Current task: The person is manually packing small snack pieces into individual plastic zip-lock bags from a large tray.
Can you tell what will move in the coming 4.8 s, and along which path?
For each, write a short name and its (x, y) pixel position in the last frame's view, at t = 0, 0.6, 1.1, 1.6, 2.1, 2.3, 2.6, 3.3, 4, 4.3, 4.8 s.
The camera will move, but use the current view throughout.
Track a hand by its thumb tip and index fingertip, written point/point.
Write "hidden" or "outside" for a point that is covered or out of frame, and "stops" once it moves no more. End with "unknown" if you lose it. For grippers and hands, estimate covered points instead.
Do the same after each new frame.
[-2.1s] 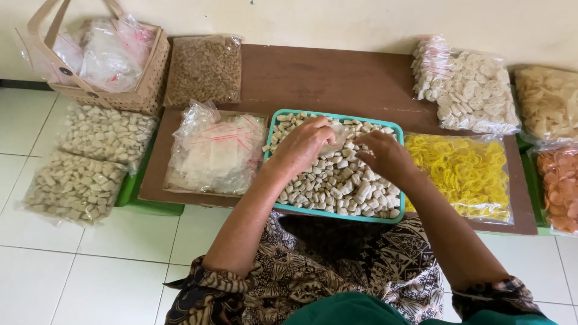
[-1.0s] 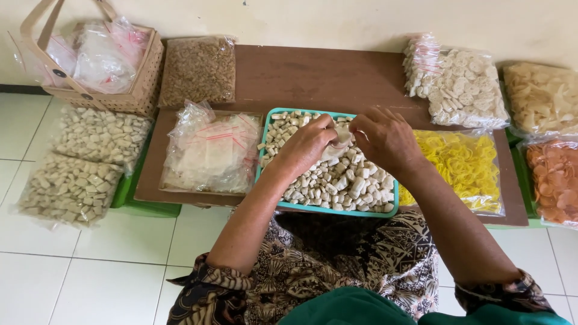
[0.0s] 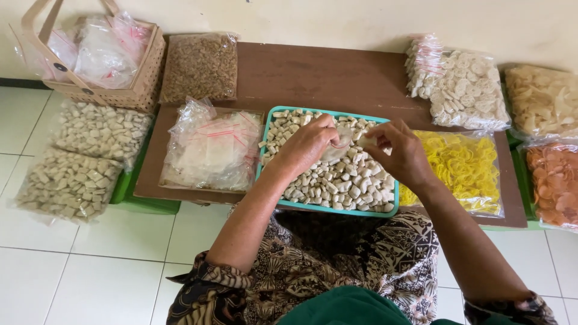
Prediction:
small clear zip-lock bag: (338, 143) (336, 144) (335, 140) (337, 145) (336, 142) (340, 130) (347, 133) (342, 130) (342, 133) (338, 137) (335, 133)
left hand: (327, 141)/(330, 147) (327, 139)/(328, 145) (325, 136)/(326, 143) (331, 137)/(331, 142) (333, 130)/(337, 126) (345, 144)/(340, 112) (349, 148)/(346, 140) (345, 145)/(343, 135) (340, 147)/(346, 134) (339, 141)/(344, 130) (331, 132)/(339, 127)
right hand: (366, 148)/(371, 135) (364, 143)/(357, 133) (356, 166)/(352, 153) (349, 131)/(347, 123) (350, 142)/(347, 136) (355, 135)/(355, 128) (356, 132)/(350, 125) (352, 135)/(344, 120) (349, 135)/(343, 125) (347, 134)/(339, 128) (350, 131)/(346, 128)

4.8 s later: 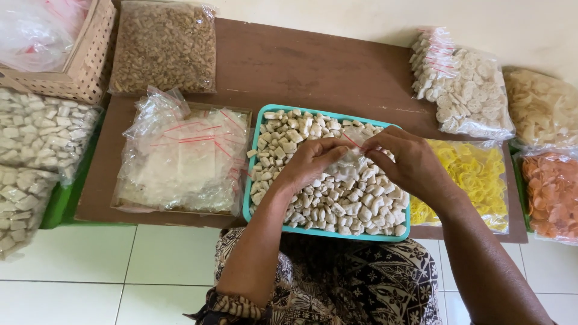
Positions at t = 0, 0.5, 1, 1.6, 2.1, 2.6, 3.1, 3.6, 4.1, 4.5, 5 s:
small clear zip-lock bag: (349, 155) (331, 126) (338, 135) (354, 151) (348, 147) (319, 126) (318, 132) (320, 134) (331, 143) (336, 150) (337, 150)
left hand: (342, 153)/(350, 146) (316, 115)/(326, 110) (333, 138)/(331, 122) (344, 163)/(347, 146) (342, 161)/(344, 143) (324, 130)/(320, 120) (321, 129)/(318, 125) (323, 133)/(320, 126) (329, 143)/(327, 135) (336, 155)/(337, 145) (336, 155)/(338, 147)
right hand: (369, 155)/(364, 152) (350, 170)/(344, 162) (361, 162)/(360, 155) (375, 141)/(373, 133) (359, 150)/(355, 143) (345, 166)/(339, 163) (323, 190)/(325, 183) (321, 193)/(322, 185) (355, 152)/(361, 146) (348, 139)/(349, 134) (357, 152)/(355, 143)

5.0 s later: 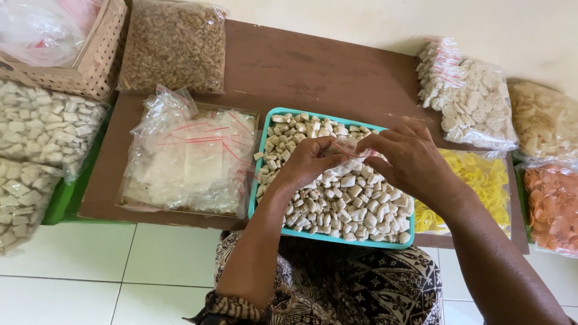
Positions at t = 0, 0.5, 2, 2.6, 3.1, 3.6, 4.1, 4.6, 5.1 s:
small clear zip-lock bag: (346, 157) (344, 163) (448, 98) (446, 96) (432, 96) stops
left hand: (344, 162)/(346, 154) (350, 154)/(351, 152) (283, 147)/(295, 143) (303, 145)/(313, 139) (327, 134)/(332, 128) (227, 176)/(234, 170) (224, 136)/(186, 121) (206, 135)/(181, 128) (153, 163)/(152, 162)
right hand: (366, 160)/(364, 150) (358, 155)/(362, 149) (466, 97)/(460, 96) (437, 117)/(434, 110) (431, 128)/(427, 115) (426, 193)/(429, 185) (437, 210)/(431, 211) (433, 209)/(426, 208) (434, 215)/(427, 211)

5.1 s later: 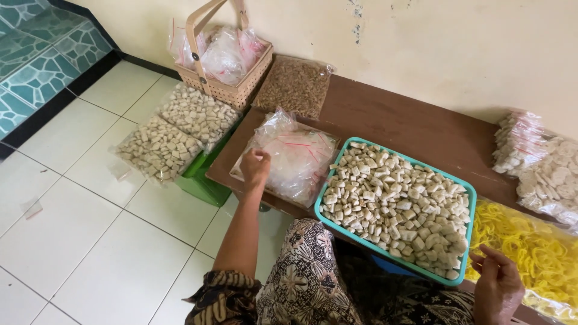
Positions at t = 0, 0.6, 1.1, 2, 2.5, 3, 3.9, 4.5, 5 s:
small clear zip-lock bag: (259, 152) (355, 180) (408, 198) (407, 203) (409, 193) (413, 190) (395, 195) (409, 192) (406, 195)
left hand: (267, 157)/(266, 157) (356, 187)/(350, 186) (401, 198)/(378, 177) (413, 207)/(403, 204) (394, 194)/(391, 190) (399, 192)/(406, 183) (385, 188)/(386, 189) (397, 188)/(403, 193) (396, 186)/(401, 191)
right hand: (491, 258)/(484, 254) (377, 222)/(389, 188) (412, 207)/(411, 202) (414, 213)/(414, 207) (437, 198)/(424, 185) (421, 193)/(417, 190) (401, 218)/(405, 210) (428, 196)/(427, 181) (434, 193)/(425, 178)

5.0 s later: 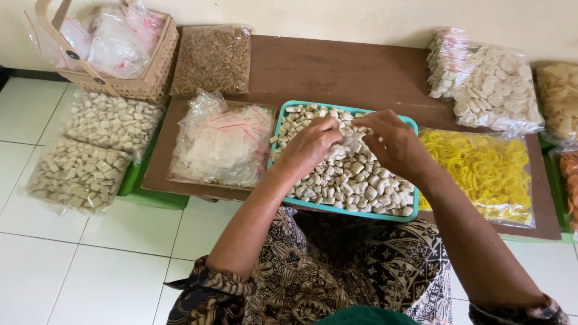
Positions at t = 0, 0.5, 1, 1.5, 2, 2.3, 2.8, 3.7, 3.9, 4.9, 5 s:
small clear zip-lock bag: (344, 144) (337, 137) (340, 147) (336, 146) (324, 131) (320, 133) (321, 136) (333, 147) (333, 142) (304, 117) (300, 113)
left hand: (332, 138)/(338, 143) (326, 137)/(328, 136) (334, 140)/(338, 144) (330, 138)/(337, 138) (312, 128)/(318, 128) (314, 130)/(321, 130) (311, 133)/(315, 134) (330, 136)/(333, 138) (334, 137)/(335, 120) (310, 134)/(307, 115) (308, 130)/(304, 112)
right hand: (367, 137)/(355, 123) (360, 186)/(358, 176) (376, 133)/(370, 124) (369, 128)/(359, 124) (347, 145)/(337, 138) (351, 135)/(349, 133) (342, 144)/(336, 140) (346, 152)/(340, 137) (352, 144)/(347, 144) (369, 138)/(361, 132) (343, 148)/(333, 145)

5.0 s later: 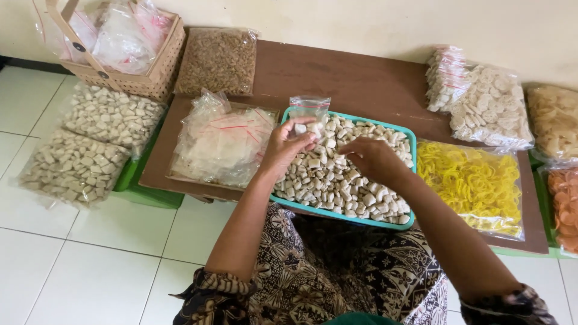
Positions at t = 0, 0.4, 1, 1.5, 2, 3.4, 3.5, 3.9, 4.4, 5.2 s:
small clear zip-lock bag: (308, 118) (296, 121) (314, 133) (330, 143) (333, 143) (342, 149) (341, 148) (334, 149) (292, 121) (298, 126)
left hand: (316, 135)/(312, 118) (303, 134)/(299, 122) (315, 146)/(311, 135) (334, 162)/(334, 148) (334, 163)/(334, 150) (338, 166)/(338, 157) (340, 166)/(340, 157) (336, 162)/(335, 153) (299, 130)/(295, 118) (296, 134)/(295, 126)
right hand: (347, 155)/(338, 152) (317, 165)/(317, 164) (332, 154)/(328, 147) (345, 133)/(342, 126) (351, 140)/(345, 124) (354, 156)/(351, 142) (353, 157)/(351, 147) (339, 155)/(336, 152) (329, 144)/(323, 139) (320, 134)/(324, 123)

